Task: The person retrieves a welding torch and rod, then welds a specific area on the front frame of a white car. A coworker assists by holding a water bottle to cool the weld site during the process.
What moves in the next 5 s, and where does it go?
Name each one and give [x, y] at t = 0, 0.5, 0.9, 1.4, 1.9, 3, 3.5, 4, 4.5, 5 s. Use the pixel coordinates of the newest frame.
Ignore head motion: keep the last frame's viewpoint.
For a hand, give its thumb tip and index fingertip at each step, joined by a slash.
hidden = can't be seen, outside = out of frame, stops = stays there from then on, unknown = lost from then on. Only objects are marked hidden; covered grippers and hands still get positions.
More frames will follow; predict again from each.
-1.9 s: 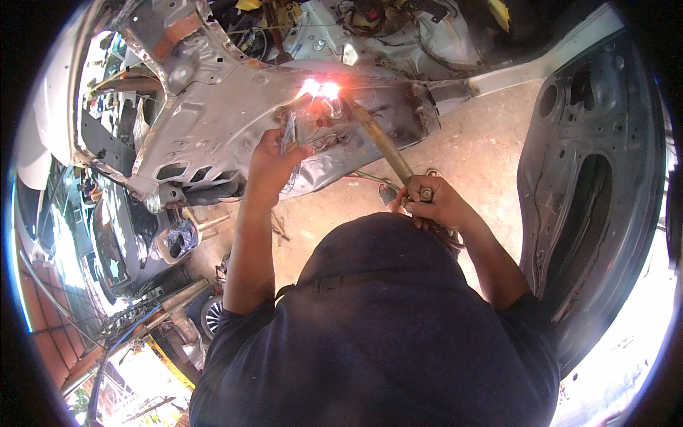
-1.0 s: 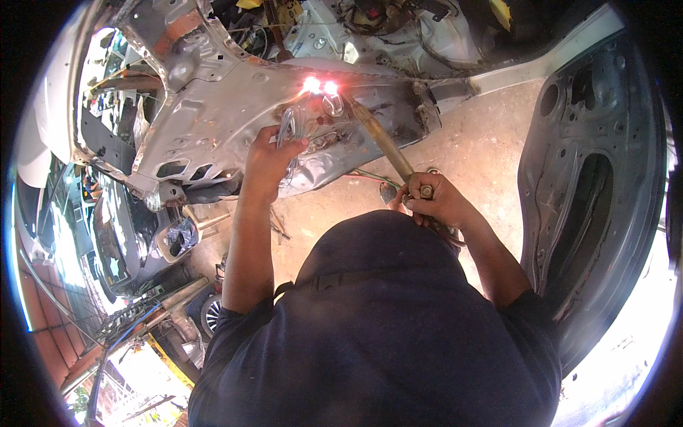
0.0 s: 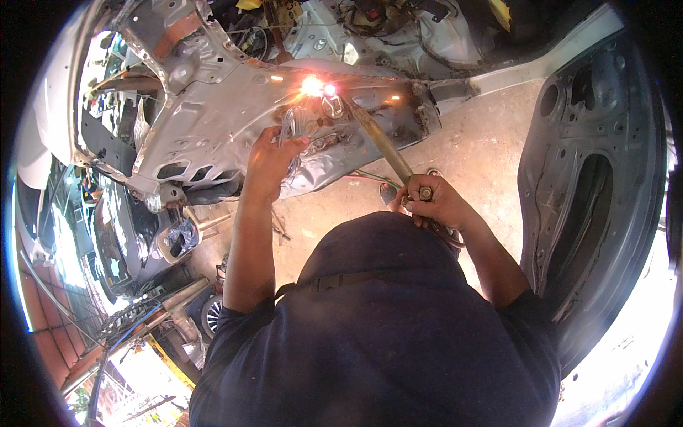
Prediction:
coil of welding filler wire: [289, 131] [290, 131] [290, 130] [291, 129] [291, 130] [294, 127] [296, 125] [297, 126] [304, 134] [315, 135]
left hand: [304, 140]/[290, 131] [305, 138]/[299, 131] [305, 136]/[301, 130] [307, 135]/[303, 131] [308, 136]/[305, 133] [311, 129]/[309, 131] [313, 132]/[309, 129] [312, 129]/[312, 130] [325, 135]/[316, 128] [331, 133]/[323, 136]

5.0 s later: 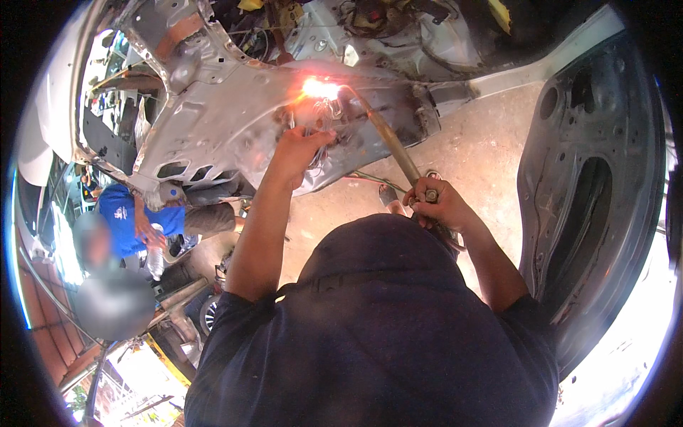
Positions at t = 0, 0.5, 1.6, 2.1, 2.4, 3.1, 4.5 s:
brass gas welding torch: [401, 155] [405, 154] [465, 146] [469, 148] [471, 148] [470, 149] [446, 143]
coil of welding filler wire: [315, 136] [326, 142] [163, 265] [173, 232] [183, 227] [184, 224] [249, 255]
left hand: [331, 134]/[323, 137] [340, 140]/[338, 142] [149, 282]/[150, 262] [144, 238]/[156, 227] [153, 232]/[164, 223] [169, 218]/[155, 221] [249, 239]/[249, 237]
right hand: [413, 207]/[423, 203] [416, 206]/[427, 202] [480, 200]/[483, 194] [484, 209]/[490, 205] [484, 209]/[491, 205] [482, 209]/[491, 206] [467, 200]/[470, 195]

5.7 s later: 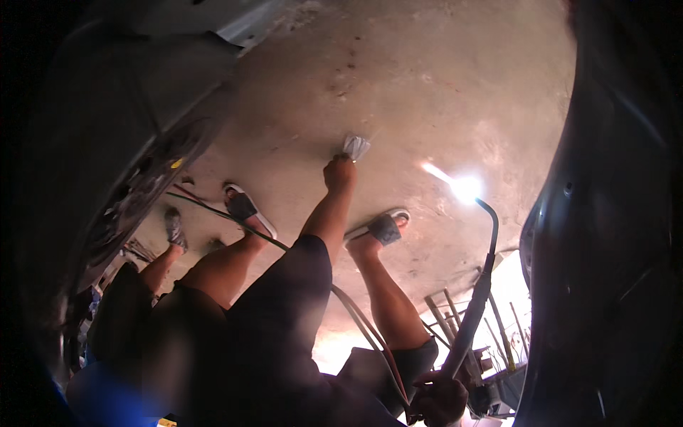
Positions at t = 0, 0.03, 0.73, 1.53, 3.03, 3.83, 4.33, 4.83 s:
brass gas welding torch: [473, 318] [471, 315] outside hidden hidden hidden hidden hidden
coil of welding filler wire: [354, 149] [353, 148] [254, 383] hidden hidden hidden hidden hidden
left hand: [350, 166]/[344, 163] [343, 161]/[339, 160] [229, 385]/[248, 374] unknown
right hand: [419, 372]/[420, 366] [418, 368]/[419, 362] outside unknown

